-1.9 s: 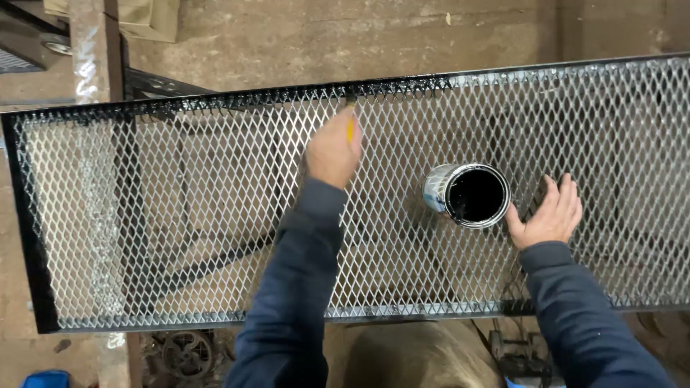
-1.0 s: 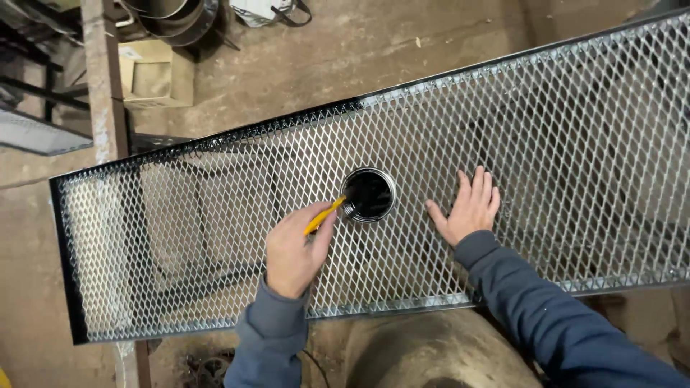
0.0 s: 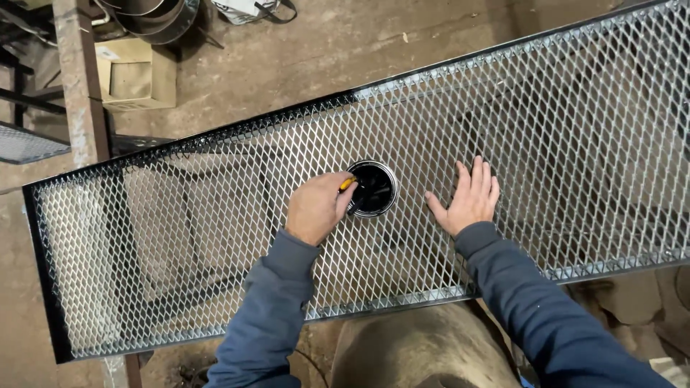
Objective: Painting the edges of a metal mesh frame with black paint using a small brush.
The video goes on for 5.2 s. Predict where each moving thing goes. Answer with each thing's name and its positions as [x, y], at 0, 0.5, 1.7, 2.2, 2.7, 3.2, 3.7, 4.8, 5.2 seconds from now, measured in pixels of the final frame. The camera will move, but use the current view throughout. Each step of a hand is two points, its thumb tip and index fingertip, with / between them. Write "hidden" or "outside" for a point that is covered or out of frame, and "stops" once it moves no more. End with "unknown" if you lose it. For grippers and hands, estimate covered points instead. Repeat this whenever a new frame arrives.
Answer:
small yellow-handled paintbrush: [351, 182] [338, 185] [306, 148] [318, 117] [324, 113] [324, 105] [323, 107] [303, 131] [320, 119]
open can of black paint: [370, 188] [370, 188] [438, 174] stops
left hand: [354, 186]/[349, 176] [338, 187]/[334, 177] [278, 158]/[295, 156] [317, 113]/[314, 113] [324, 111]/[321, 110] [327, 106]/[323, 105] [327, 103]/[322, 102] [306, 131]/[301, 123] [324, 122]/[320, 115]
right hand: [430, 193]/[463, 162] [430, 193]/[464, 162] [422, 203]/[466, 153] [444, 210]/[492, 152] [548, 128]/[610, 116] [531, 132]/[592, 115] [537, 132]/[594, 119] stops

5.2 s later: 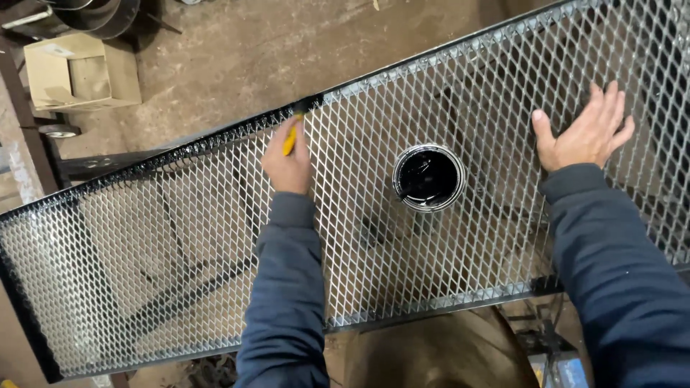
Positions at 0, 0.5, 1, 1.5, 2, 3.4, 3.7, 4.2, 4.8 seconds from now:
small yellow-handled paintbrush: [295, 126] [305, 122] [304, 111] [297, 120] [277, 127] [279, 123] [273, 109] [280, 75] [304, 92]
left hand: [300, 129]/[294, 121] [310, 122]/[305, 116] [307, 107]/[304, 104] [296, 119]/[293, 114] [280, 123]/[280, 119] [277, 123]/[273, 119] [280, 99]/[275, 107] [291, 81]/[280, 77] [301, 93]/[289, 92]
right hand: [539, 114]/[598, 86] [540, 109]/[600, 84] [537, 113]/[595, 85] [539, 109]/[596, 77] [536, 110]/[595, 83] [544, 105]/[604, 81] [544, 109]/[600, 82] [544, 105]/[603, 75] [551, 111]/[607, 74]

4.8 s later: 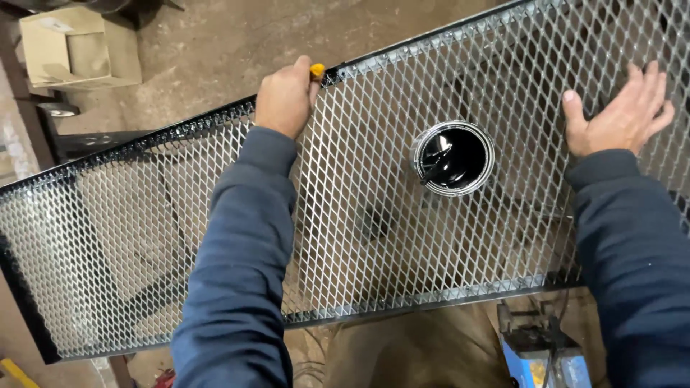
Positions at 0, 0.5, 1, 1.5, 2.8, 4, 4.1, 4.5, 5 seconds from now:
small yellow-handled paintbrush: [319, 73] [314, 73] [319, 78] [330, 88] [274, 115] [369, 116] [386, 141] [461, 175] [457, 161]
left hand: [316, 74]/[303, 73] [321, 70]/[307, 74] [331, 76]/[317, 80] [342, 80]/[328, 84] [278, 125]/[274, 109] [365, 126]/[364, 108] [378, 151]/[377, 132] [465, 188]/[468, 167] [464, 168]/[463, 152]
right hand: [574, 104]/[635, 67] [572, 87]/[641, 60] [569, 88]/[637, 61] [573, 86]/[644, 61] [577, 92]/[647, 67] [578, 100]/[647, 74] [577, 104]/[644, 74] [571, 101]/[637, 71] [571, 100]/[638, 69]

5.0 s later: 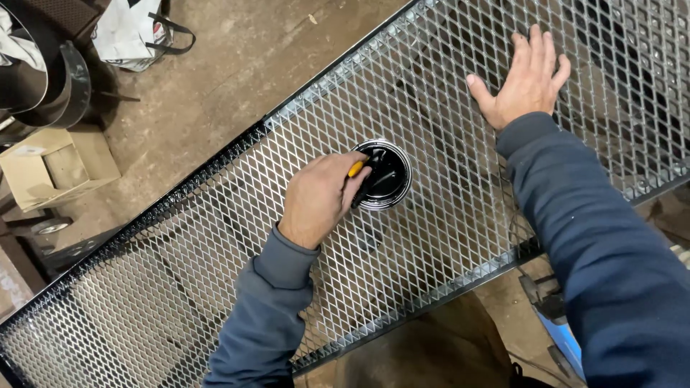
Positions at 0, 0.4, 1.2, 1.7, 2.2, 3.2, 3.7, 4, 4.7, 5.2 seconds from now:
small yellow-handled paintbrush: [360, 167] [357, 166] [261, 180] [260, 132] [266, 125] [276, 116] [267, 116] [279, 115] [275, 143] [255, 142]
left hand: [368, 172]/[363, 158] [365, 173]/[359, 157] [246, 200]/[250, 188] [263, 128]/[259, 128] [270, 116]/[267, 116] [280, 106]/[275, 110] [270, 115]/[266, 122] [283, 110]/[278, 113] [287, 142]/[274, 127] [258, 133]/[252, 129]
right hand: [473, 77]/[521, 34] [472, 77]/[520, 34] [482, 80]/[529, 38] [485, 79]/[532, 37] [488, 83]/[533, 37] [487, 78]/[535, 37] stops

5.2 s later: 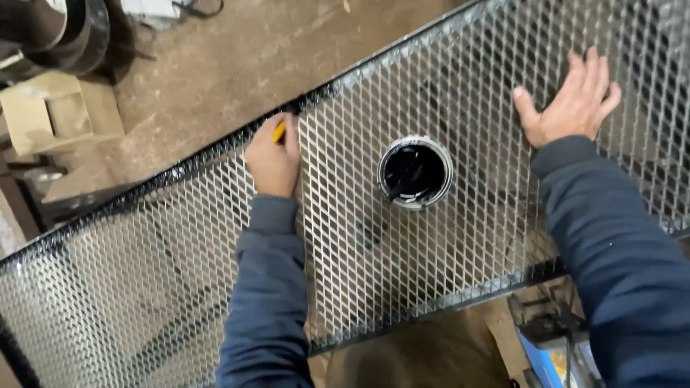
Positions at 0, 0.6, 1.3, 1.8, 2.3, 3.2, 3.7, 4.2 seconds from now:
small yellow-handled paintbrush: [286, 123] [285, 106] [289, 124] [266, 118] [274, 120] [325, 113] [326, 110] [309, 97]
left hand: [290, 114]/[284, 109] [287, 98]/[285, 100] [293, 116]/[289, 114] [272, 107]/[268, 118] [284, 111]/[280, 115] [332, 124]/[326, 111] [336, 123]/[331, 106] [322, 103]/[301, 86]

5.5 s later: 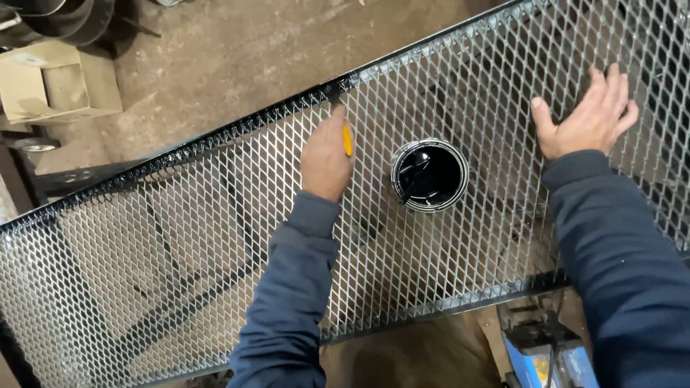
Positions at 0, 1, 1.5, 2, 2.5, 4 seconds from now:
small yellow-handled paintbrush: [342, 120] [334, 112] [297, 107] [340, 99] [345, 113] [427, 163]
left hand: [348, 126]/[341, 107] [340, 121]/[335, 102] [302, 114]/[296, 97] [345, 100]/[342, 90] [351, 113]/[346, 99] [432, 169]/[431, 154]

